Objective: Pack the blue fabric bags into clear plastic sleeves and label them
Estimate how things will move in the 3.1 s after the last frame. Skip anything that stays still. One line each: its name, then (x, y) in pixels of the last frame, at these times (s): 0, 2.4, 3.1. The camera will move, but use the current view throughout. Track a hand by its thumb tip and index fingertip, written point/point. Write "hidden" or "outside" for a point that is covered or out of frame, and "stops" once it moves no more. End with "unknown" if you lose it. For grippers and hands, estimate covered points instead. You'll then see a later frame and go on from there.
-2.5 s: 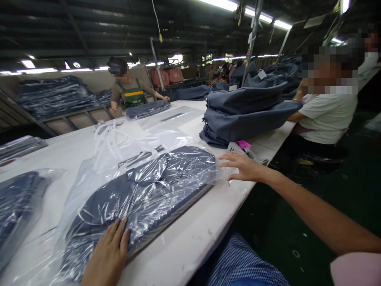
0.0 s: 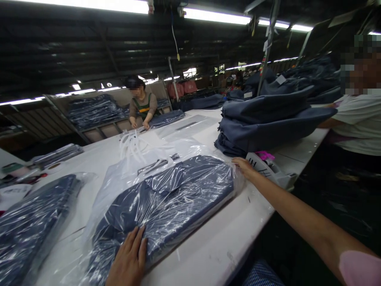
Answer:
right hand: (233, 159)/(232, 159) (261, 193)/(259, 193) (208, 179)/(208, 175)

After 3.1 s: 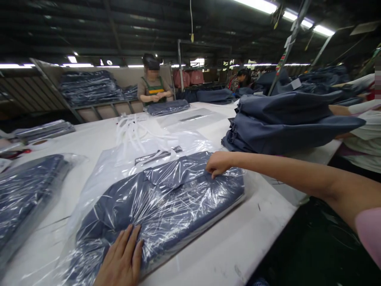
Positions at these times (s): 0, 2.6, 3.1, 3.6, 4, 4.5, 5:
blue bag in clear plastic sleeve: (161, 208) hidden hidden (158, 208) (184, 195) (175, 201) (167, 207)
right hand: (215, 178)/(216, 174) (323, 197)/(318, 195) (316, 197)/(314, 198) (313, 218)/(302, 214) (183, 228)/(182, 226) (121, 233)/(128, 228) (110, 232)/(119, 226)

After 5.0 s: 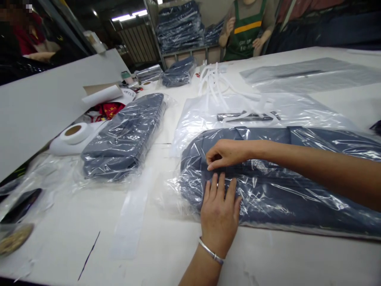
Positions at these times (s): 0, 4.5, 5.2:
blue bag in clear plastic sleeve: (286, 181) outside (318, 227)
right hand: (211, 171)/(215, 169) outside/(374, 111) outside

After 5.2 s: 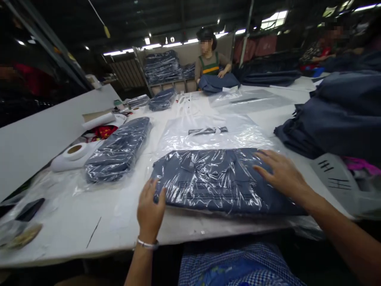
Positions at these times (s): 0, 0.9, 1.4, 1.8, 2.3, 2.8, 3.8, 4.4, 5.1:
blue bag in clear plastic sleeve: (223, 181) (223, 183) (237, 181) (219, 178) stops
white label backing sheet: (124, 210) (124, 210) (124, 210) (124, 210) (130, 199) (131, 233) outside (148, 269) (148, 274)
left hand: (167, 191)/(161, 181) (193, 181)/(194, 169) (190, 181)/(192, 170) (137, 206)/(128, 201) (121, 223)/(126, 212) outside/(116, 259) (129, 269)/(110, 253) (143, 262)/(126, 246) (136, 262)/(120, 245)
right hand: (255, 168)/(256, 155) (243, 172)/(240, 159) (249, 175)/(244, 162) unknown

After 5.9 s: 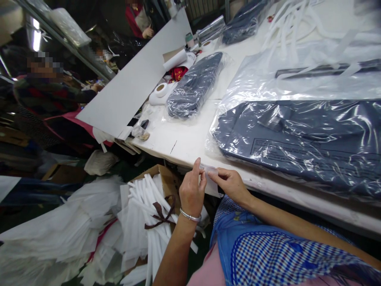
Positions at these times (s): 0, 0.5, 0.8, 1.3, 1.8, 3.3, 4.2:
white label backing sheet: (211, 182) (200, 174) (187, 149) (188, 140) stops
small barcode label: (202, 169) (184, 167) (157, 162) (189, 142) (240, 141) (327, 125) (321, 132)
left hand: (203, 175)/(198, 159) (182, 167)/(168, 156) (154, 166)/(143, 161) (188, 149)/(174, 138) (236, 151)/(239, 133) (321, 119)/(308, 103) (309, 132)/(324, 117)
right hand: (210, 174)/(209, 182) (204, 163)/(204, 171) (192, 128)/(194, 134) (202, 147)/(200, 138) (245, 142)/(245, 130) (342, 128)/(339, 113) (332, 134)/(337, 115)

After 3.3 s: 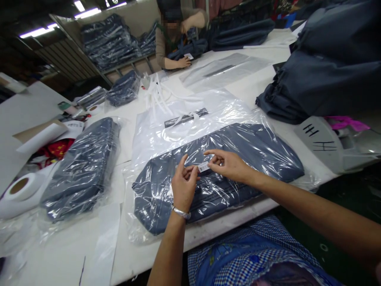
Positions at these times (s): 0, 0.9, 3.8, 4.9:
blue bag in clear plastic sleeve: (217, 176) (217, 176) (63, 173) hidden
left hand: (197, 167)/(187, 155) (201, 171)/(200, 158) (13, 202)/(14, 204) unknown
right hand: (210, 166)/(204, 155) (211, 167)/(205, 153) (90, 140)/(94, 141) unknown

